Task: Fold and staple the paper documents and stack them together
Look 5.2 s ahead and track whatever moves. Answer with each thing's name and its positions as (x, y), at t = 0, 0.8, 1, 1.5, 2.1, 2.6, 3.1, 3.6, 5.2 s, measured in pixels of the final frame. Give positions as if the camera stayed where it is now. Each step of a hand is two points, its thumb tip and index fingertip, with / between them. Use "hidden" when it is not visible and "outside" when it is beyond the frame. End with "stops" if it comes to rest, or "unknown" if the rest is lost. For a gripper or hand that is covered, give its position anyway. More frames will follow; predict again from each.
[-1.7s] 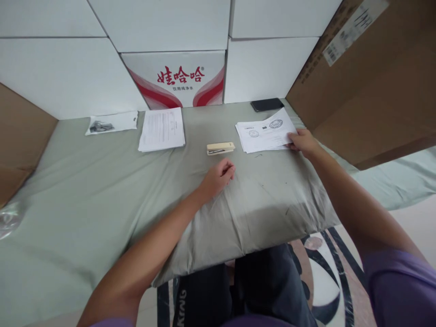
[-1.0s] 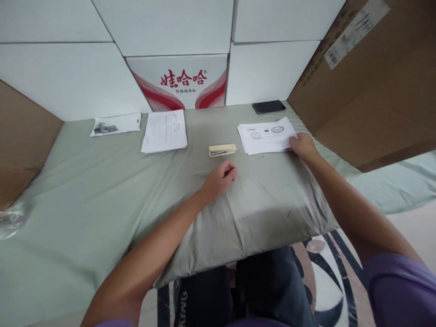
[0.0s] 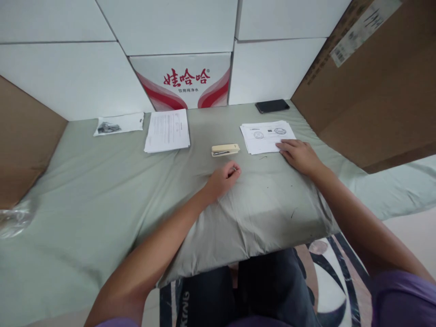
left hand: (240, 171)/(237, 175) (240, 172)/(238, 175) (240, 172)/(237, 175) (194, 129)/(194, 133) (178, 144)/(181, 145) (175, 143)/(174, 145) (181, 148)/(182, 147) (178, 146)/(182, 147) (140, 120)/(128, 107)
right hand: (282, 152)/(276, 145) (278, 145)/(273, 141) (278, 143)/(273, 138) (207, 194)/(194, 192) outside outside outside outside (200, 180)/(209, 152)

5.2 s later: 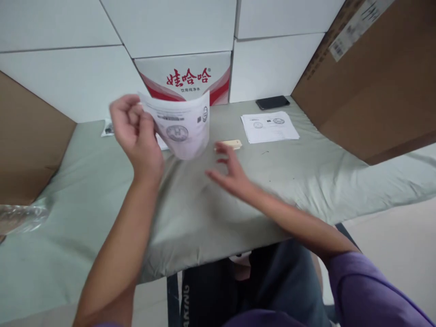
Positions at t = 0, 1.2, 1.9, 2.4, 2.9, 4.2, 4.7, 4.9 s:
white printed paper document with stamped back: (180, 125) (197, 160) (207, 160) (208, 158) (198, 142) (212, 170) (220, 184) (222, 183)
left hand: (150, 116)/(139, 104) (178, 161)/(171, 154) (196, 168)/(196, 162) (196, 167)/(195, 162) (186, 164)/(188, 159) (192, 168)/(195, 168) (206, 165)/(211, 164) (205, 162)/(211, 152)
right hand: (206, 173)/(213, 146) (229, 166)/(223, 166) (231, 164)/(227, 156) (230, 164)/(226, 155) (237, 153)/(234, 152) (239, 158)/(238, 156) (247, 146)/(249, 147) (240, 138)/(241, 137)

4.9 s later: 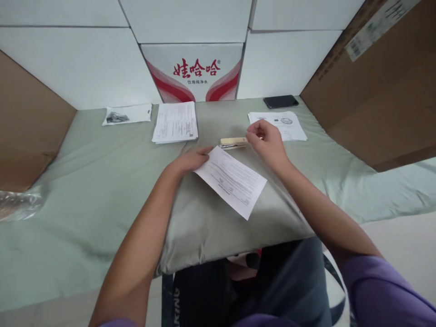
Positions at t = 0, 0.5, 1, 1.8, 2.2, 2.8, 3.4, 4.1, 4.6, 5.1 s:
cream stapler: (234, 142) (227, 142) (227, 143) (229, 142) (226, 144) (225, 145) (225, 145) (224, 145) (223, 146) hidden
right hand: (248, 135)/(249, 134) (229, 134)/(225, 135) (225, 133)/(226, 141) (228, 136)/(223, 137) (228, 136)/(224, 137) (227, 139)/(225, 135) (228, 138)/(225, 135) (228, 138)/(224, 134) (226, 140)/(222, 133) (224, 141)/(221, 134)

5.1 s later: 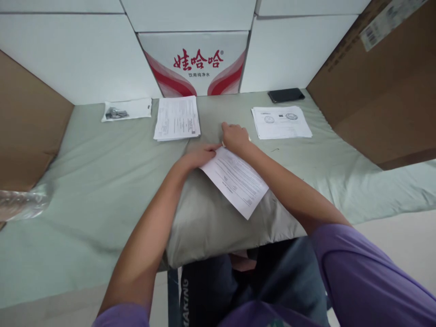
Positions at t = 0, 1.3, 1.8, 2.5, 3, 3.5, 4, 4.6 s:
white printed paper document with stamped back: (234, 181) (196, 141) (240, 109) (288, 113) (281, 119) stops
left hand: (212, 154)/(223, 149) (168, 113)/(166, 96) (207, 127)/(201, 115) (204, 138)/(203, 131) stops
right hand: (227, 137)/(224, 130) (238, 100)/(229, 118) (268, 114)/(264, 120) (311, 119)/(311, 124) (306, 121)/(304, 125) (307, 121)/(308, 124) (304, 124)/(305, 125) (303, 126)/(309, 125)

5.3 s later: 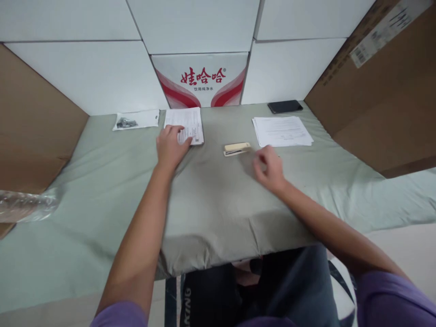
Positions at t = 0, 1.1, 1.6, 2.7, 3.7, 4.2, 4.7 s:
left hand: (190, 140)/(188, 131) (182, 141)/(184, 140) (188, 145)/(189, 142) (185, 142)/(187, 143) (187, 145)/(188, 144) (185, 143)/(187, 145) (182, 140)/(184, 140)
right hand: (254, 161)/(252, 158) (177, 278)/(174, 274) stops

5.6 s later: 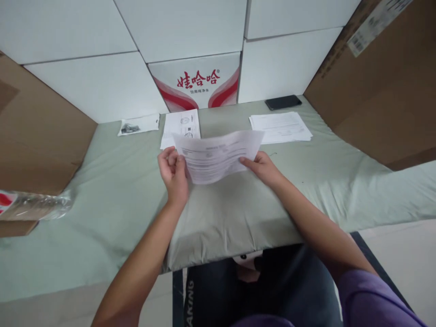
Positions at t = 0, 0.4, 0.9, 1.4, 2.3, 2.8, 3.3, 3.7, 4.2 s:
white paper document with printed text: (217, 156) (219, 161) (223, 161) (225, 157) (226, 161) (227, 155) (227, 186) (232, 186) (232, 184)
left hand: (184, 159)/(178, 152) (190, 160)/(188, 162) (202, 166)/(201, 162) (207, 167)/(206, 162) (209, 170)/(210, 166) (199, 162)/(194, 159) (189, 156)/(203, 171) (207, 174)/(210, 178) (204, 172)/(211, 173)
right hand: (241, 161)/(234, 159) (243, 159)/(238, 154) (245, 161)/(242, 160) (250, 161)/(245, 163) (249, 153)/(245, 149) (260, 152)/(257, 153) (250, 207)/(240, 210) (252, 208)/(245, 209) (252, 212)/(244, 205)

